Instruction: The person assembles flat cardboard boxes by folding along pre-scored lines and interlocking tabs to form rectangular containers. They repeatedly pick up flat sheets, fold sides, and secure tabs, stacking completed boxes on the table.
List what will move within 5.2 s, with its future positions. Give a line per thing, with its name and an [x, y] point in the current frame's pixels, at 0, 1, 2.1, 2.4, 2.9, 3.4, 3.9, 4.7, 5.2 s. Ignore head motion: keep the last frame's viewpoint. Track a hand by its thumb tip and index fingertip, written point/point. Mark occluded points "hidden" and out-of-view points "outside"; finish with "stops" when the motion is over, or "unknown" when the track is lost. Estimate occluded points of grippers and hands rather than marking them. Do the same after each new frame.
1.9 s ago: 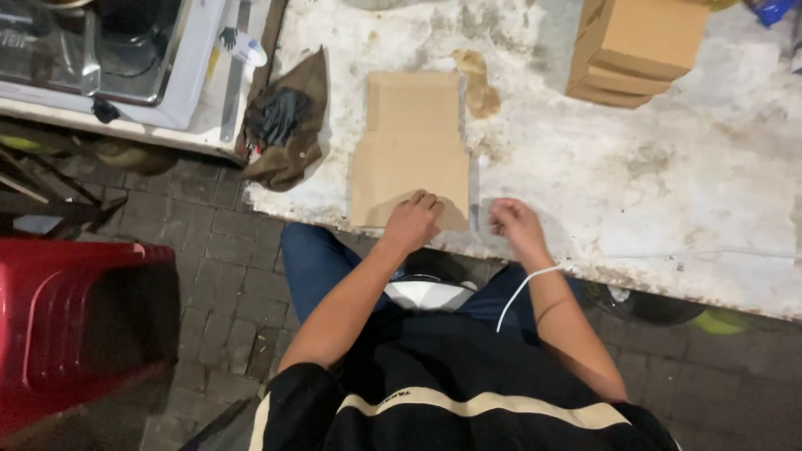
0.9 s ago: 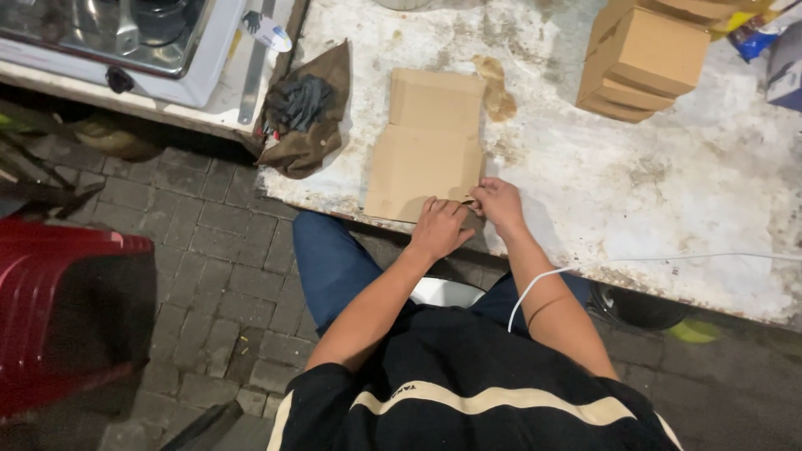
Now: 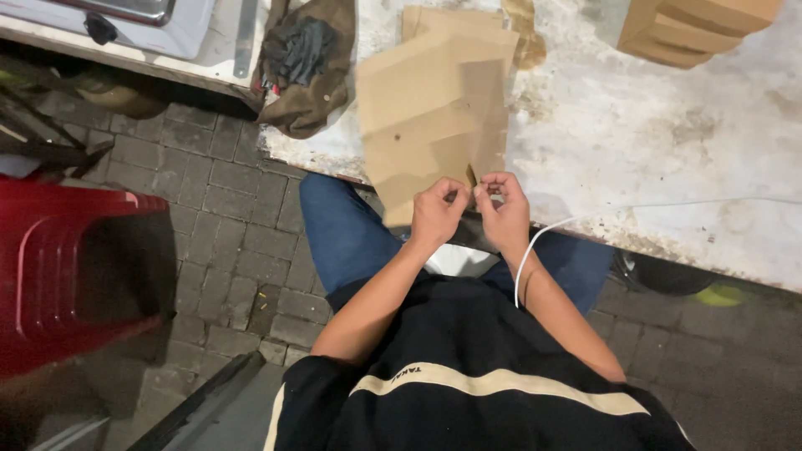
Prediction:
brown cardboard box blank: [417, 130] [430, 134] [445, 129] [450, 126] [463, 124] [462, 128] [460, 130] [412, 160] [436, 169]
left hand: [464, 191]/[465, 193] [473, 192]/[474, 181] [425, 197]/[430, 193] [443, 204]/[440, 205] [448, 207]/[448, 206] [447, 208]/[448, 206] [447, 208]/[447, 208] [448, 211]/[443, 222] [404, 214]/[396, 218]
right hand: [478, 189]/[484, 182] [479, 198]/[481, 195] [452, 213]/[459, 213] [467, 209]/[470, 211] [461, 208]/[462, 196] [464, 209]/[462, 195] [461, 211]/[459, 198] [447, 237]/[444, 201] [483, 195]/[521, 170]

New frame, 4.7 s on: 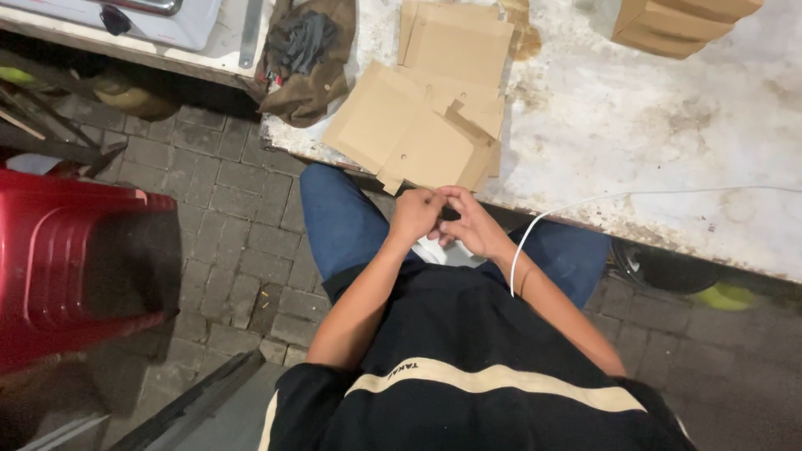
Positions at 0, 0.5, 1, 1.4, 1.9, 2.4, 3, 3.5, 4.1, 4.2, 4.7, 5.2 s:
brown cardboard box blank: [409, 144] [433, 154] [424, 142] [408, 155] [409, 160] [415, 171] [423, 166] [431, 166] [473, 129] [475, 121] [516, 146] [511, 190]
left hand: [445, 197]/[441, 209] [401, 201]/[394, 205] [465, 154]/[448, 158] [448, 147]/[445, 152] [438, 178]/[440, 178] [456, 195]/[457, 192] [456, 187]/[450, 187] [460, 192]/[463, 189] [440, 159]/[407, 133] [466, 167]/[426, 130] [482, 189]/[485, 186] [478, 178]/[476, 177]
right hand: [444, 223]/[442, 188] [480, 183]/[519, 160] [445, 195]/[470, 182] [463, 196]/[464, 188] [466, 182]/[462, 184] [463, 185]/[467, 191] [461, 189]/[470, 175] [468, 182]/[467, 172] [525, 161]/[541, 154] [513, 175]/[517, 161] [517, 157]/[537, 147] [498, 181]/[494, 173]

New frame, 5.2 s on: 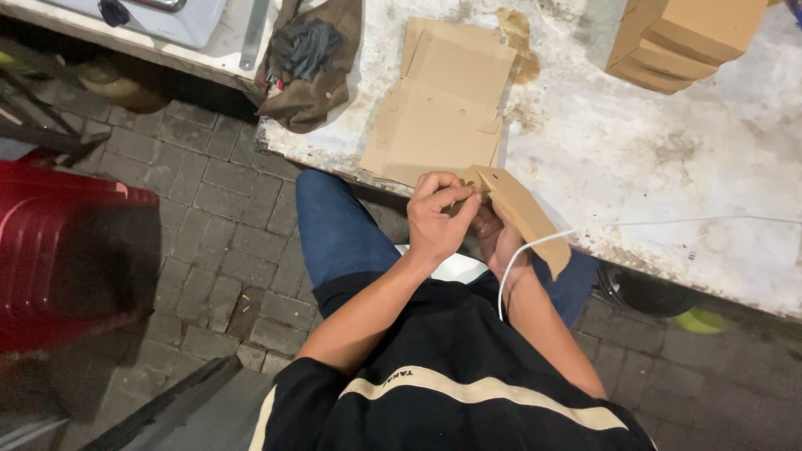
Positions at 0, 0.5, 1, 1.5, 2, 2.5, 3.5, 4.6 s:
brown cardboard box blank: [508, 207] [504, 215] [509, 210] [494, 206] [473, 192] [469, 182] [465, 174] [440, 192]
left hand: [477, 194]/[474, 192] [486, 202]/[488, 199] [482, 209]/[483, 206] [441, 191]/[434, 173] [432, 190]/[436, 163] [429, 169]/[432, 168] [462, 182]/[463, 178] [468, 207]/[465, 198]
right hand: [493, 197]/[490, 189] [485, 198]/[477, 188] [488, 206]/[479, 186] [507, 202]/[513, 182] [515, 178]/[529, 144] [509, 180]/[510, 166] [490, 190]/[491, 188] [476, 204]/[480, 203]

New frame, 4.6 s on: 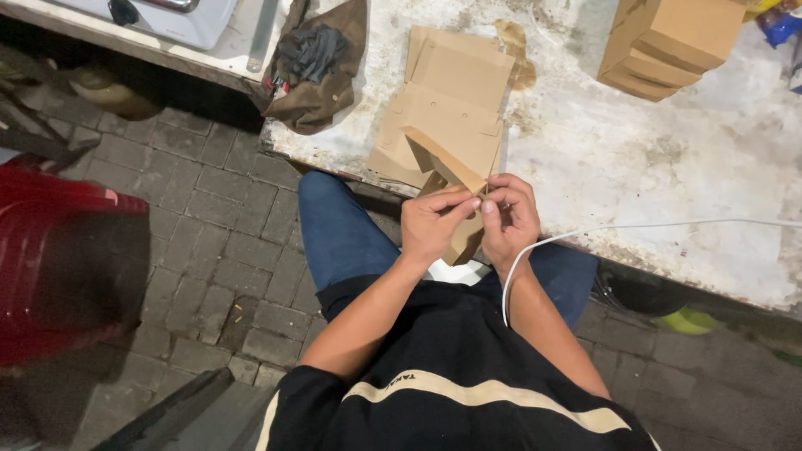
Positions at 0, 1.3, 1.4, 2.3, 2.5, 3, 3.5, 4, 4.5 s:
brown cardboard box blank: [451, 188] [470, 205] [469, 203] [464, 213] [460, 213] [464, 207] [480, 194] [484, 201] [487, 200]
left hand: [478, 203]/[475, 194] [467, 200]/[470, 197] [470, 200]/[472, 198] [469, 201]/[469, 203] [466, 202]/[462, 200] [434, 166]/[410, 140] [469, 176]/[475, 173] [482, 190]/[482, 188] [480, 188]/[483, 188]
right hand: [487, 199]/[490, 198] [499, 200]/[495, 204] [496, 199]/[493, 204] [474, 203]/[487, 185] [471, 204]/[479, 180] [532, 182]/[532, 178] [505, 184]/[496, 182] [489, 193]/[492, 192] [486, 193]/[487, 194]

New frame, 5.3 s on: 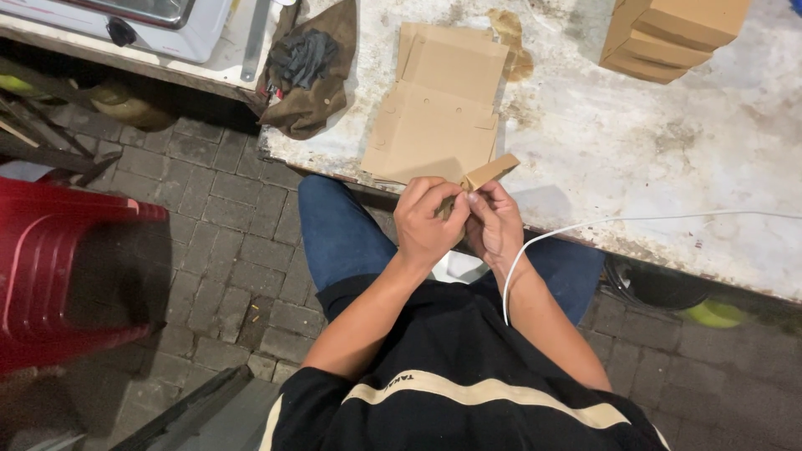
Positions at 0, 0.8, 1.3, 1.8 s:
brown cardboard box blank: [469, 200] [460, 209] [454, 213] [452, 215]

